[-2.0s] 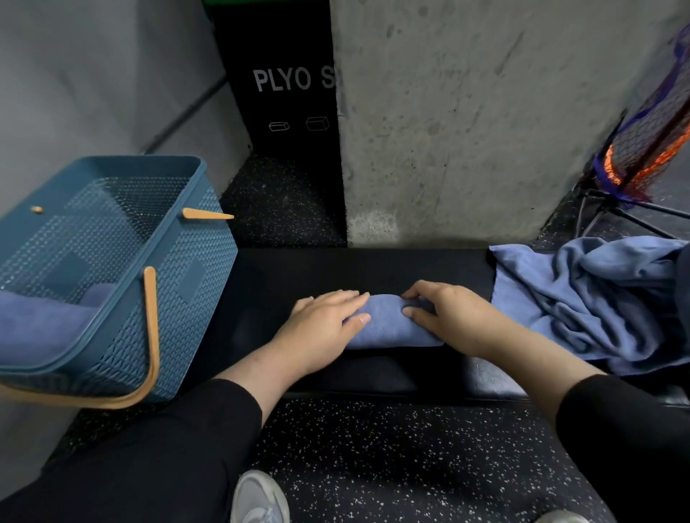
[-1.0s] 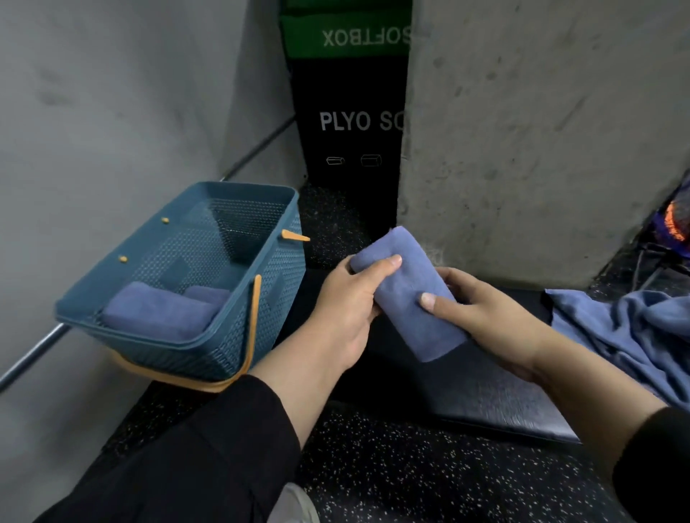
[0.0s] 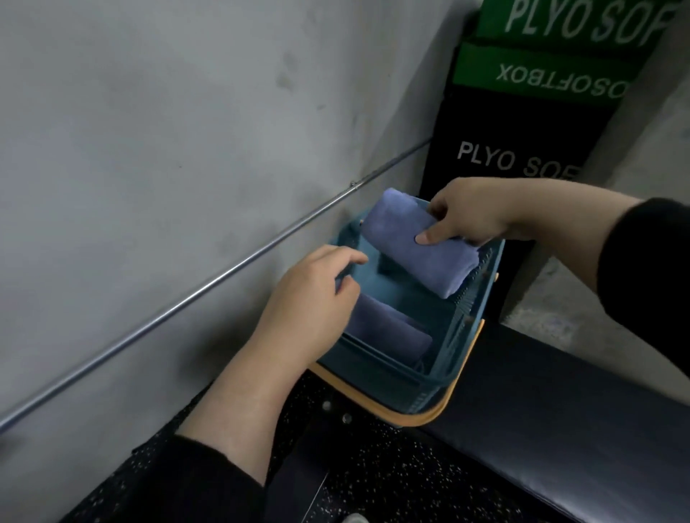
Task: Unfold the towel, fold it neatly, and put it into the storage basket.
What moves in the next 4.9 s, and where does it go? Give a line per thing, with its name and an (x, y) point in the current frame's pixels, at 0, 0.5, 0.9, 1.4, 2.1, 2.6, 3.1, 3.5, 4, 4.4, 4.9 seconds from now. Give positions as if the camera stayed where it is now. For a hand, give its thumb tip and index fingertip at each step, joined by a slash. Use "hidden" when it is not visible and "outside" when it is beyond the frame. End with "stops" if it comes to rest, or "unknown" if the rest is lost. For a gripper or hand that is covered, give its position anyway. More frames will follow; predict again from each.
blue towel: (418, 244) (387, 299) (389, 298) stops
left hand: (342, 278)/(364, 257) (346, 289)/(365, 268) (350, 290)/(368, 264) (353, 267)/(367, 239) (649, 315)/(648, 292) outside outside outside outside outside (668, 318)/outside
right hand: (414, 241)/(433, 240) (384, 295)/(391, 299) (382, 293)/(396, 301) (392, 274)/(399, 284) outside outside outside outside outside outside outside

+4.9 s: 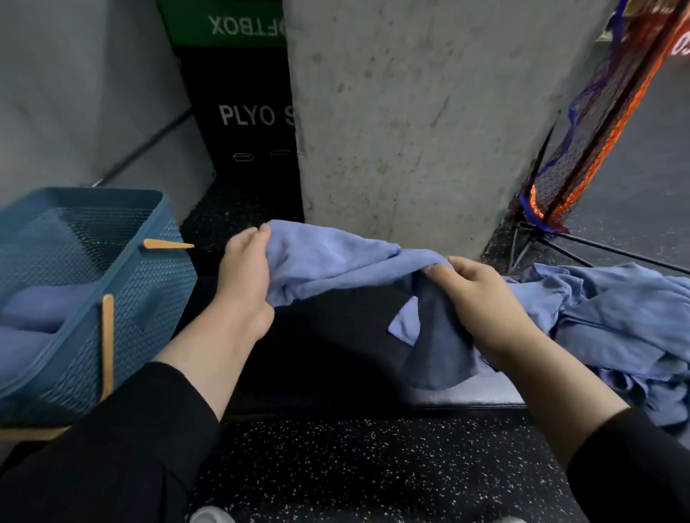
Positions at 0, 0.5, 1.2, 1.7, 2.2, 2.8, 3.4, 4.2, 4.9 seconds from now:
blue towel: (372, 270) (319, 326) (320, 328) (319, 329) (295, 314) (296, 192) (313, 282) (328, 280) (301, 244)
left hand: (267, 224)/(282, 231) (307, 339)/(301, 307) (302, 291)/(293, 308) (309, 288)/(313, 305) (237, 236)/(249, 236) outside/(172, 10) (250, 237)/(232, 261) (274, 267)/(274, 276) (206, 238)/(219, 224)
right hand: (426, 265)/(422, 285) (339, 345)/(350, 343) (339, 305)/(351, 302) (330, 296)/(327, 294) (359, 246)/(358, 249) outside (395, 232)/(400, 238) (366, 258)/(370, 264) (408, 213)/(410, 216)

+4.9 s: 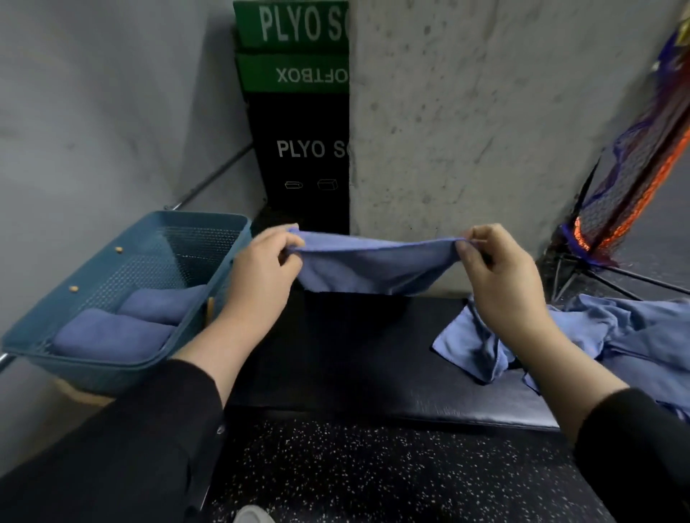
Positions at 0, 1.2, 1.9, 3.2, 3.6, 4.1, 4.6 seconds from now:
blue towel: (375, 264) (377, 348) (374, 349) (369, 347) (369, 335) (372, 327) (371, 348)
left hand: (291, 256)/(302, 245) (342, 355)/(333, 350) (353, 361)/(340, 319) (320, 410)/(319, 389) (308, 337)/(312, 342) (325, 304)/(325, 309) (320, 336)/(321, 341)
right hand: (462, 243)/(464, 245) (441, 329)/(434, 330) (430, 310)/(439, 318) (421, 375)/(436, 370) (430, 316)/(439, 325) (426, 325)/(427, 325) (427, 355)/(423, 354)

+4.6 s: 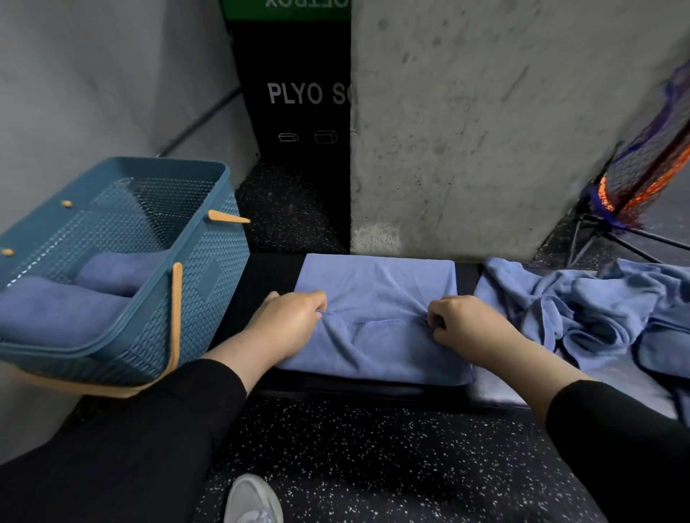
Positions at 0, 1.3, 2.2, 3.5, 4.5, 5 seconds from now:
blue towel: (375, 320) (381, 319) (385, 333) (385, 352) (380, 347) (381, 341)
left hand: (316, 306)/(318, 312) (313, 269)/(316, 273) (295, 254)/(305, 258) (305, 270)/(309, 281) (314, 281)/(316, 282) (319, 276)/(323, 278)
right hand: (440, 328)/(435, 327) (438, 274)/(448, 290) (488, 258)/(493, 282) (467, 264)/(475, 283) (448, 282)/(449, 286) (442, 269)/(454, 280)

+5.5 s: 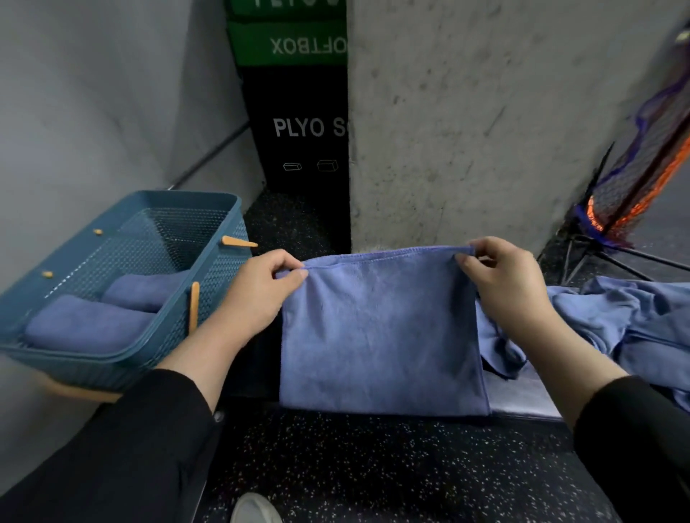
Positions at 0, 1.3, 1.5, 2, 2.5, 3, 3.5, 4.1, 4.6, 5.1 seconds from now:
blue towel: (383, 332) (375, 292) (375, 319) (371, 341) (365, 337) (361, 339) (360, 332) (378, 368) (381, 356) (353, 346)
left hand: (302, 271)/(304, 275) (260, 203)/(228, 244) (270, 200)/(231, 232) (344, 309)/(338, 291) (345, 355)/(342, 316) (324, 397)/(325, 367) (283, 364)/(289, 368) (297, 340)/(294, 345) (329, 316)/(334, 293) (322, 330)/(319, 331)
right hand: (461, 254)/(460, 259) (505, 210)/(488, 225) (497, 202)/(479, 222) (407, 287)/(411, 282) (410, 387)/(400, 365) (426, 401)/(425, 392) (439, 378)/(435, 375) (450, 334)/(451, 337) (426, 294)/(434, 289) (371, 339)/(370, 336)

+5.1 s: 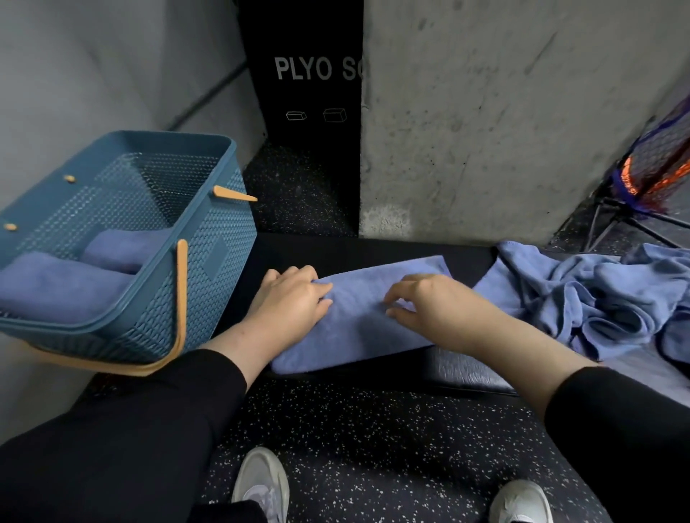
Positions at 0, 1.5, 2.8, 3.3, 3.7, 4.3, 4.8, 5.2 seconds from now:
blue towel: (364, 315) (366, 289) (381, 315) (382, 314) (387, 313) (383, 303) (372, 306) (381, 311)
left hand: (330, 296)/(326, 296) (332, 349)/(330, 347) (370, 316)/(366, 275) (353, 349)/(357, 309) (354, 324)/(351, 315) (372, 310)/(371, 280) (357, 305)/(351, 267) (361, 316)/(351, 270)
right hand: (386, 308)/(383, 304) (400, 330)/(408, 337) (396, 323)/(391, 290) (411, 366)/(403, 329) (410, 338)/(417, 319) (398, 289)/(391, 284) (383, 308)/(385, 274) (385, 322)/(383, 290)

